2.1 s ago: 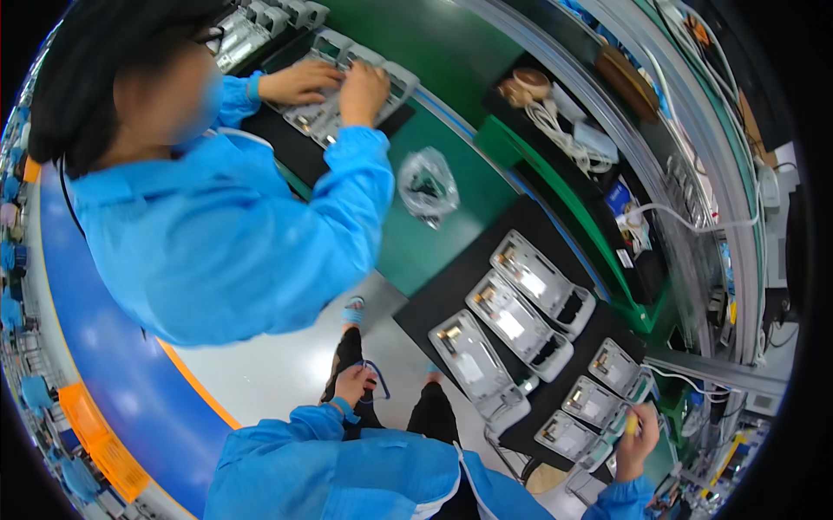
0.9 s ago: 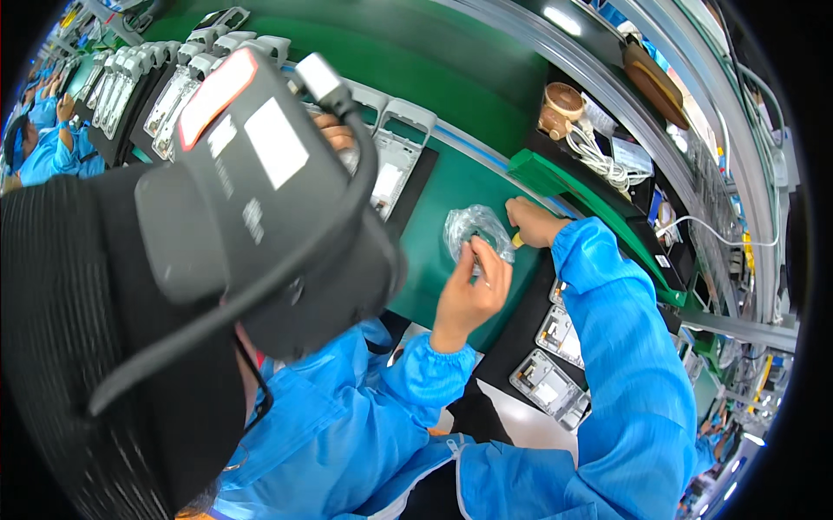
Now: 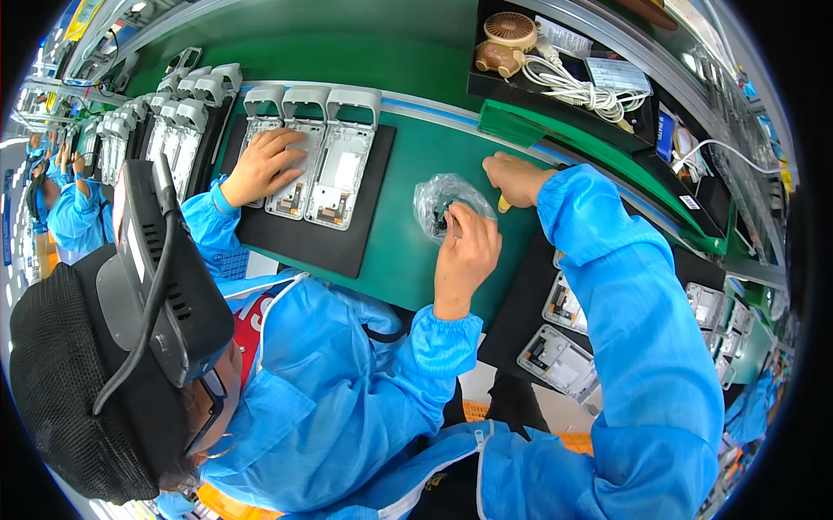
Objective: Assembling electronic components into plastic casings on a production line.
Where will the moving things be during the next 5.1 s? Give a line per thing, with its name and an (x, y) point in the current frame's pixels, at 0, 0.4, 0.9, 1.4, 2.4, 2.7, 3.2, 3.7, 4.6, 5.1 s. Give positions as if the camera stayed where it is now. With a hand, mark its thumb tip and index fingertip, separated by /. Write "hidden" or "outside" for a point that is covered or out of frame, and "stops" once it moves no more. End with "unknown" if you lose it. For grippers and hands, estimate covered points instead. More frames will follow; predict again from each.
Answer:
left hand: (487, 228)/(471, 216) (486, 228)/(470, 222) (355, 194)/(336, 194) (314, 223)/(309, 226) (346, 289)/(349, 290) (343, 292)/(344, 291) (344, 294)/(344, 297) (342, 298)/(341, 300) (380, 303)/(374, 305) (361, 328)/(364, 331)
right hand: (506, 207)/(497, 177) (506, 206)/(499, 181) (512, 201)/(504, 182) (516, 202)/(508, 183) (512, 204)/(505, 180) (511, 204)/(504, 181) (512, 206)/(505, 180) (512, 201)/(510, 184) (360, 265)/(343, 252) (373, 265)/(356, 265)

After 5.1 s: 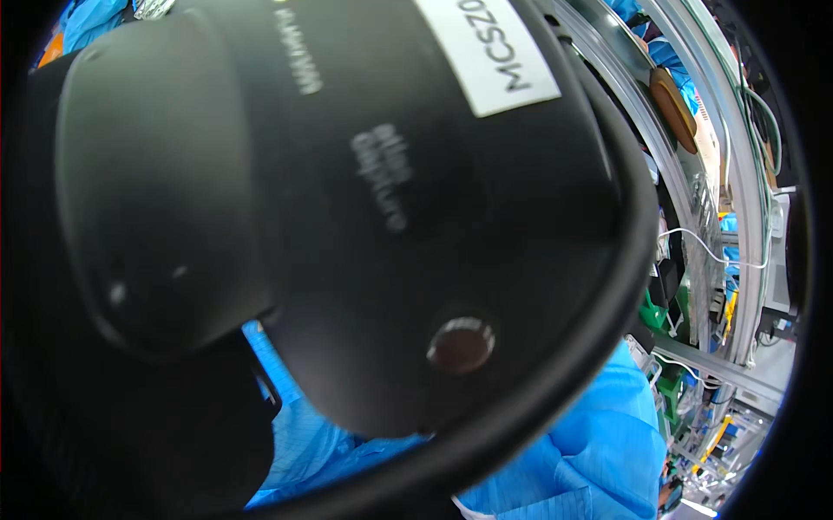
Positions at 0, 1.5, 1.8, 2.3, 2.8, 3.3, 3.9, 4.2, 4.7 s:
tiny black component: hidden (468, 268) (467, 267) (467, 269) (473, 272) (477, 273) (489, 275) (485, 273) (476, 271)
left hand: (406, 246)/(403, 252) (465, 277)/(464, 265) (461, 274)/(462, 263) (461, 275)/(461, 264) (466, 278)/(465, 269) (471, 279)/(471, 268) (478, 281)/(485, 278) (472, 277)/(478, 272) (467, 277)/(468, 270)
right hand: (429, 197)/(420, 188) (484, 267)/(471, 274) (486, 265)/(472, 274) (482, 265)/(471, 273) (488, 267)/(474, 271) (490, 272)/(479, 274) (512, 294)/(510, 286) (498, 283)/(496, 272) (485, 275)/(479, 275)

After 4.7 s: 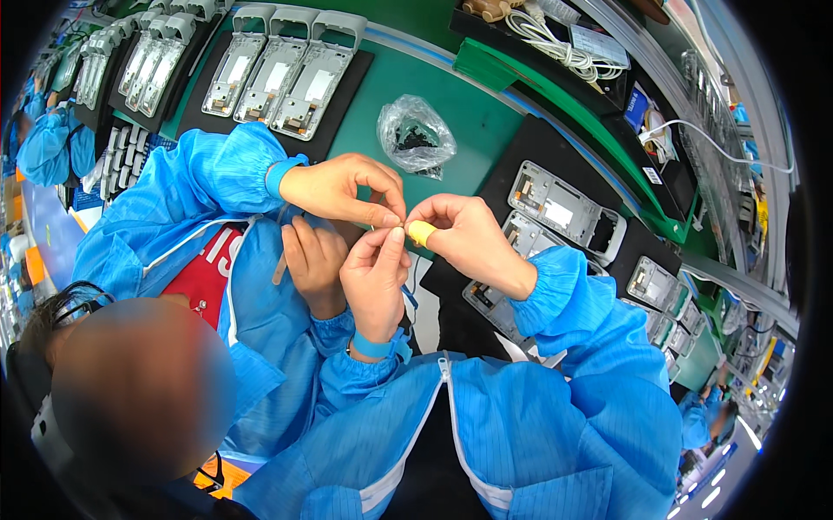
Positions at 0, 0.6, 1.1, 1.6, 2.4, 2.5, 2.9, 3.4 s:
tiny black component: (404, 225) (412, 219) (399, 205) hidden hidden hidden hidden hidden
left hand: (393, 235)/(397, 226) (403, 232)/(410, 221) (394, 227)/(399, 212) (395, 252)/(399, 224) (404, 276)/(412, 256) (405, 276)/(414, 256) (412, 279)/(421, 263) (406, 286)/(415, 269)
right hand: (410, 228)/(410, 228) (422, 215)/(417, 219) (407, 203)/(404, 206) (469, 119)/(464, 109) (473, 122)/(466, 112) (472, 122)/(464, 112) (473, 124)/(465, 114) (480, 124)/(473, 114)

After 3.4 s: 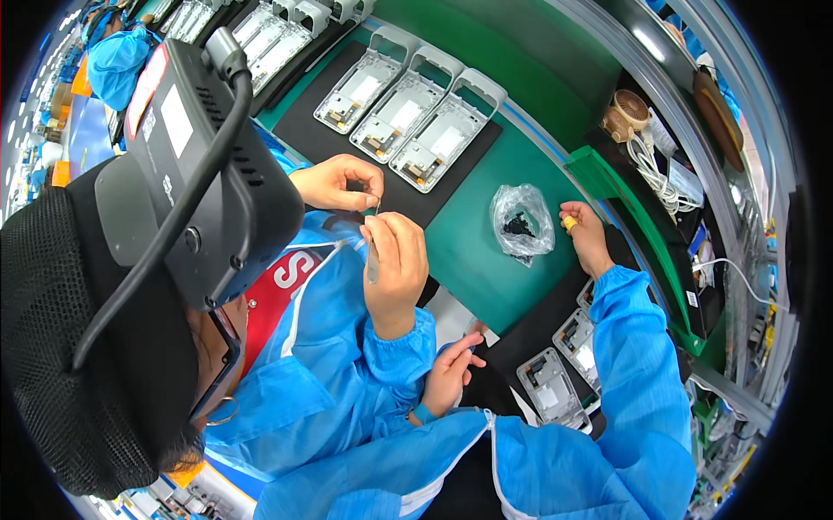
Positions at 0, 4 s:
left hand: (469, 352)/(479, 337) (475, 320)/(485, 312)

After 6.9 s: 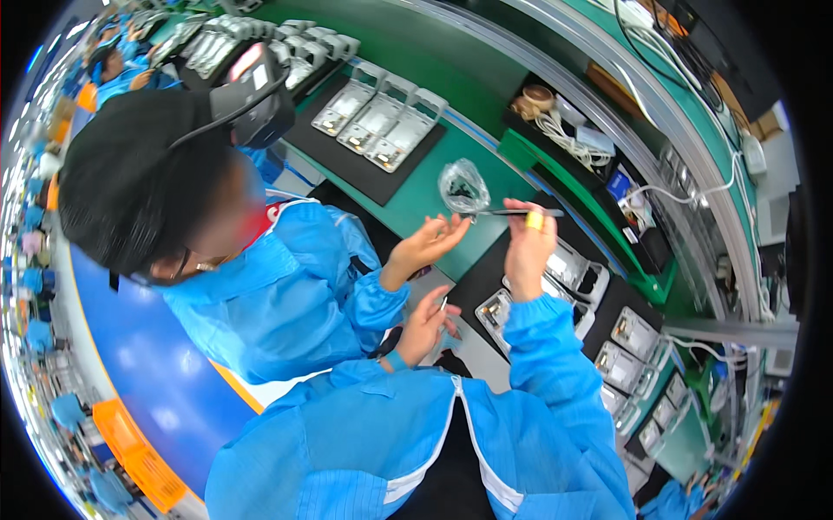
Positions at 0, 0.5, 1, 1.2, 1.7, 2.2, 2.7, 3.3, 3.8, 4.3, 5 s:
round wooden-top stool: hidden (590, 458) (590, 458) (590, 458) (590, 458) (590, 458) (590, 458) (590, 458) (579, 450) (564, 446) (513, 428)
metal tweezers: (518, 212) (474, 247) (433, 278) (438, 307) (485, 368) (414, 303) (485, 366) hidden hidden hidden hidden
black-framed eyeglasses: (404, 357) (404, 357) (404, 357) (404, 357) (404, 357) (383, 418) (501, 478) (569, 505) (539, 475) (520, 467) (422, 449)
left hand: (445, 312)/(448, 291) (369, 360)/(377, 358) (359, 333)/(364, 319) (370, 332)/(376, 316) (382, 397)/(377, 371) (380, 424)/(360, 392) (443, 472)/(459, 471) (564, 478)/(564, 474) (542, 449)/(542, 445) (493, 439)/(498, 434) (392, 423)/(402, 419)
right hand: (536, 208)/(526, 204) (505, 287)/(498, 282) (480, 349)/(469, 345) (472, 378)/(467, 373) (477, 417)/(470, 404) (387, 374)/(410, 319) (502, 410)/(502, 399) (565, 478)/(573, 469) (565, 472)/(560, 468) (546, 459)/(544, 452) (488, 438)/(486, 428)

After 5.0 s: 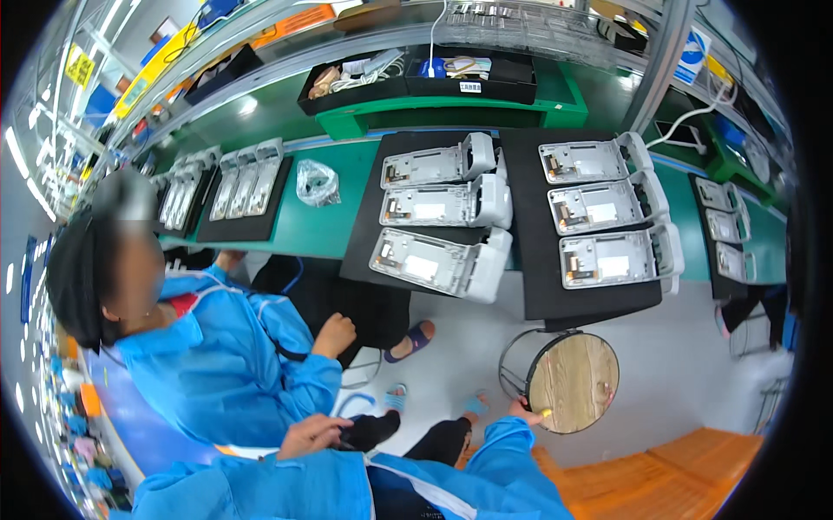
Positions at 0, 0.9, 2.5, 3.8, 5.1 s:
round wooden-top stool: (573, 382) (453, 423) (342, 459) stops
black-framed eyeglasses: (341, 439) (212, 457) (120, 393) hidden hidden
left hand: (336, 432)/(347, 424) (231, 470)/(240, 462) (123, 396)/(127, 388) (51, 415)/(53, 413) unknown
right hand: (550, 411)/(543, 403) (439, 456)/(433, 444) unknown

